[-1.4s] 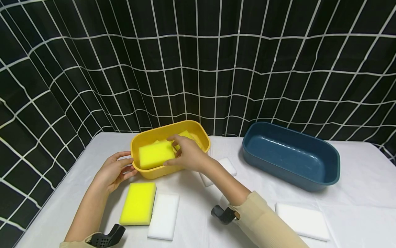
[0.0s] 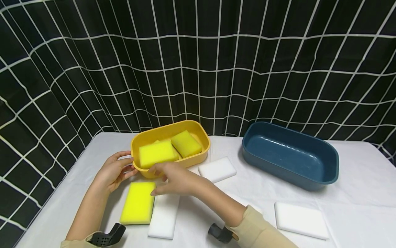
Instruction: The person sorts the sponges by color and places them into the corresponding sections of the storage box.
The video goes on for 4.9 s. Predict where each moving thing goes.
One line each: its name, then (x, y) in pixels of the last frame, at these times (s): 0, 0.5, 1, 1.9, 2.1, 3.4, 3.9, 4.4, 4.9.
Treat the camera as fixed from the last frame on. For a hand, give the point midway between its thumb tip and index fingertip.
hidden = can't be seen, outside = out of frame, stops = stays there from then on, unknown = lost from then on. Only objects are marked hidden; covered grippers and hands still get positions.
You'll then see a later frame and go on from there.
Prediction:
yellow scouring sponge: (138, 203) (138, 203) (138, 203) (131, 207) (133, 205) (131, 204) (131, 206) stops
right hand: (164, 178) (162, 185) (161, 185) (165, 183) (165, 181) (156, 183) (151, 192) stops

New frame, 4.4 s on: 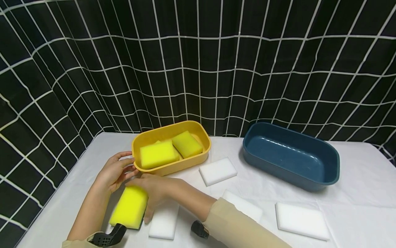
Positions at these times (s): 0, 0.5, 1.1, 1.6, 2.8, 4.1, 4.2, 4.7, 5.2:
yellow scouring sponge: (129, 207) (131, 209) (131, 210) (136, 206) (148, 194) (177, 151) (179, 147) (185, 134) (187, 131)
right hand: (151, 194) (152, 194) (153, 194) (159, 191) (169, 181) (193, 145) (195, 143) (201, 132) (203, 128)

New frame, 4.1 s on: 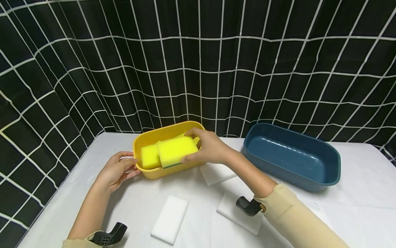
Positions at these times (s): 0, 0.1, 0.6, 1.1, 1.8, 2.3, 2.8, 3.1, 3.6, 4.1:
yellow scouring sponge: (178, 151) (180, 147) (186, 134) (188, 131) (188, 136) stops
right hand: (194, 146) (196, 143) (201, 133) (204, 128) (211, 130) (222, 135) (235, 140) (243, 141) (257, 144) (272, 146)

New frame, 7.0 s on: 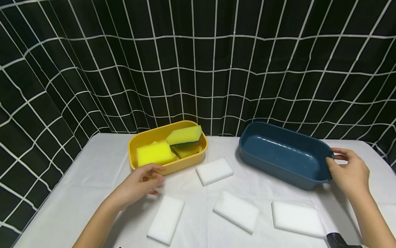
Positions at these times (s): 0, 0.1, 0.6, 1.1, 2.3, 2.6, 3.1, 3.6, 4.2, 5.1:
white sponge: (166, 219) (166, 219) (166, 219) (166, 219) (172, 215) (173, 213) (176, 209) (183, 205) (201, 195) (227, 173)
left hand: (176, 171) (176, 174) (180, 185) (183, 191) (189, 202) (189, 199) (191, 197) (198, 193) (214, 184) (235, 164)

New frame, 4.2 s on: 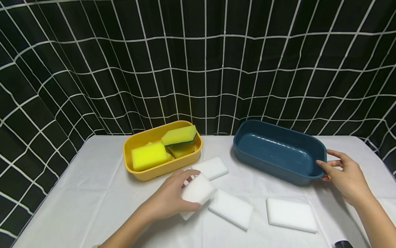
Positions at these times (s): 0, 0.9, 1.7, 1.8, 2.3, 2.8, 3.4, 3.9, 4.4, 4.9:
white sponge: (196, 194) (221, 171) (231, 157) (233, 155) (243, 150) (255, 141) (261, 136) (262, 133) (256, 147) (256, 147)
left hand: (208, 183) (229, 162) (238, 150) (239, 148) (247, 142) (258, 136) (263, 132) (264, 131) (263, 129) (261, 127)

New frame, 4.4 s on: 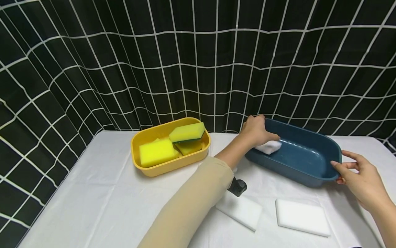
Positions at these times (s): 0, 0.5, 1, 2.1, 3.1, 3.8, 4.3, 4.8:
white sponge: (220, 176) (220, 176) (220, 176) hidden (225, 168) (227, 167) (232, 164) (240, 159)
left hand: (273, 127) (271, 126) (262, 128) (242, 150) (232, 162) (235, 162) (240, 160) (249, 155)

